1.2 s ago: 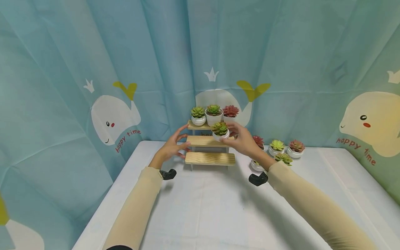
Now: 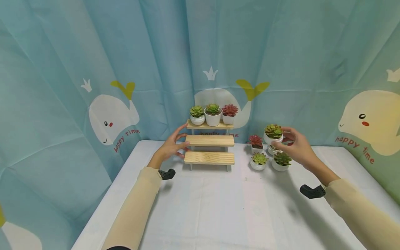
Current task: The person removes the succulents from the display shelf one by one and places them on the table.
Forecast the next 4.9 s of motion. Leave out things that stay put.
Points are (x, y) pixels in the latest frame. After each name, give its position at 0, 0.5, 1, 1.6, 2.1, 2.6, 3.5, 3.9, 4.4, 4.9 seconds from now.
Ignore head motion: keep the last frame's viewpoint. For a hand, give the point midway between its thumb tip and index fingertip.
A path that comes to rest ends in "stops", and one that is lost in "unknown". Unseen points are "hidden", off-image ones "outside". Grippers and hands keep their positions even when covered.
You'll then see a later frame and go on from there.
dark green succulent in round white pot: (273, 135) (294, 142) (303, 153) (303, 161) stops
right hand: (276, 136) (298, 143) (307, 155) (307, 162) (305, 163) (306, 163) (308, 163) (312, 158) (313, 147) (304, 140)

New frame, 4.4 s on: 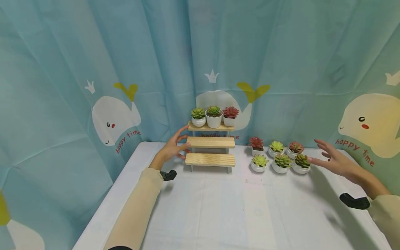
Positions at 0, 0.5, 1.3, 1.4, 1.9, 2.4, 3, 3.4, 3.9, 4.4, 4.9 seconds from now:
right hand: (313, 149) (304, 142) (271, 130) (268, 128) (251, 123) (240, 121) (234, 118) stops

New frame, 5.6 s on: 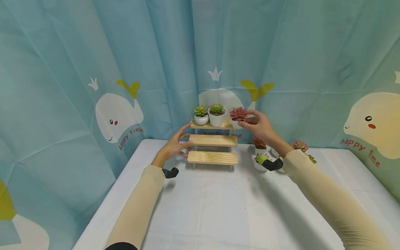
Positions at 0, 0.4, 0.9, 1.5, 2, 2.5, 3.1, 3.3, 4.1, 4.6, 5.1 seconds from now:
red succulent in square white pot: (238, 118) (243, 123) (247, 130) (255, 142) (263, 158) (267, 170) (264, 178) stops
right hand: (241, 117) (247, 121) (252, 129) (259, 143) (266, 158) (271, 171) (269, 179) stops

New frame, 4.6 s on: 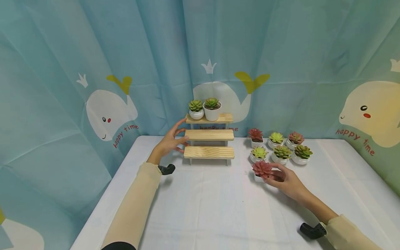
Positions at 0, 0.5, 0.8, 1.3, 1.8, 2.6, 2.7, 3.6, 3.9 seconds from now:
right hand: (266, 172) (268, 172) (271, 168) (277, 152) (273, 146) (254, 127) (251, 126) (227, 111) (221, 109)

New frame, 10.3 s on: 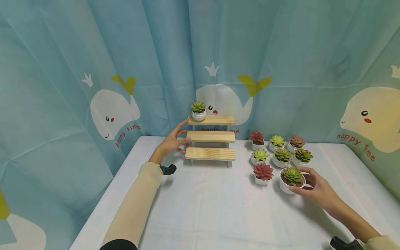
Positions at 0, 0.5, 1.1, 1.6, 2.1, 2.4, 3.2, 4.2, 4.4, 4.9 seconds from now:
right hand: (293, 179) (293, 179) (293, 179) (294, 179) (297, 176) (301, 169) (303, 145) (264, 118) (254, 115) (232, 111)

